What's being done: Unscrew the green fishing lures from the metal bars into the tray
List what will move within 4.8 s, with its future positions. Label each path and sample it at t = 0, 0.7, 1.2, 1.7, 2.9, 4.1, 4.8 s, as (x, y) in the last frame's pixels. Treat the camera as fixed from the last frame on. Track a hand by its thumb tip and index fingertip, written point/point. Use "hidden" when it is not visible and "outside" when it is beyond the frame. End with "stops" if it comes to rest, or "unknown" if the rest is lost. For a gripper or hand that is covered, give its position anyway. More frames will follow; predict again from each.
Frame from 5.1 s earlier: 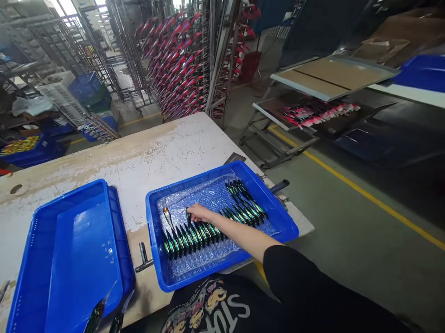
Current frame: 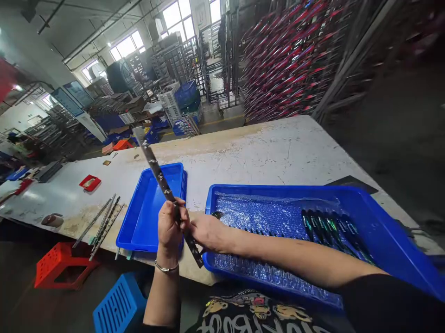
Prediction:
metal bar with screw clamps: (170, 199) (190, 226) (167, 229) (145, 255) (121, 224) (114, 229) (114, 229)
shiny green fishing lure: hidden (226, 284) (236, 254) (183, 259) hidden hidden hidden
silver metal bar with screws: (102, 222) (102, 222) (102, 222) (102, 222) (102, 222) (104, 216) (94, 218)
left hand: (168, 202)/(181, 204) (191, 197)/(198, 206) (166, 202)/(174, 209) (155, 230)/(162, 241) (129, 230)/(129, 226) (117, 228)/(114, 227) (113, 234)/(114, 236)
right hand: (194, 236)/(190, 234) (211, 239)/(210, 243) (197, 271)/(200, 274) (163, 311)/(164, 312) (148, 246)/(149, 253) (151, 249)/(154, 255) (150, 252)/(153, 257)

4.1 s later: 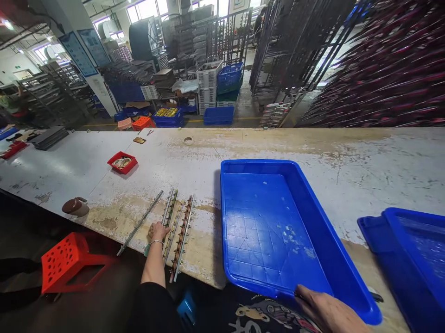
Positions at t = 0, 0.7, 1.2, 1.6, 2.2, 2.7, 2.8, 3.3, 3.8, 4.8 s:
grey metal bar: (140, 223) (140, 223) (140, 223) (140, 223) (140, 223) (142, 222) (141, 221) (149, 225) (179, 235) hidden
silver metal bar with screws: (165, 213) (169, 219) (178, 227) (178, 227) (178, 227) (178, 227) (178, 227) (178, 227) (178, 227) hidden
dark metal bar with screws: (170, 215) (165, 227) (166, 226) (171, 239) (176, 231) (171, 233) (171, 233) (171, 233) (171, 233) hidden
left hand: (167, 228)/(161, 226) (166, 238)/(166, 240) (167, 244)/(167, 239) (174, 244)/(171, 238) (177, 241)/(175, 231) (143, 226)/(141, 223) (141, 227)/(140, 224) (147, 229)/(148, 229) (195, 226)/(195, 231) outside
right hand: (296, 296)/(308, 310) (298, 301)/(309, 314) (297, 301)/(307, 313) (295, 305)/(306, 317) (293, 307)/(301, 315) (308, 319)/(303, 314) (310, 320)/(303, 313) (304, 306)/(308, 314) (351, 291)/(356, 304) outside

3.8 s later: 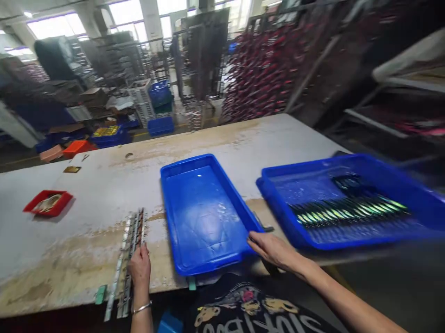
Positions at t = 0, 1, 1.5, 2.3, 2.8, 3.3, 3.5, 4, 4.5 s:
shiny green fishing lure: hidden (415, 263) outside outside outside outside (428, 189) (358, 185) (319, 182)
left hand: (146, 245)/(149, 251) (351, 191)/(330, 194) unknown
right hand: (250, 242)/(255, 249) (392, 235)/(398, 238) outside outside/(441, 209) (443, 206)/(438, 211) outside outside/(444, 185) (417, 210)/(411, 216) (417, 211)/(413, 217)

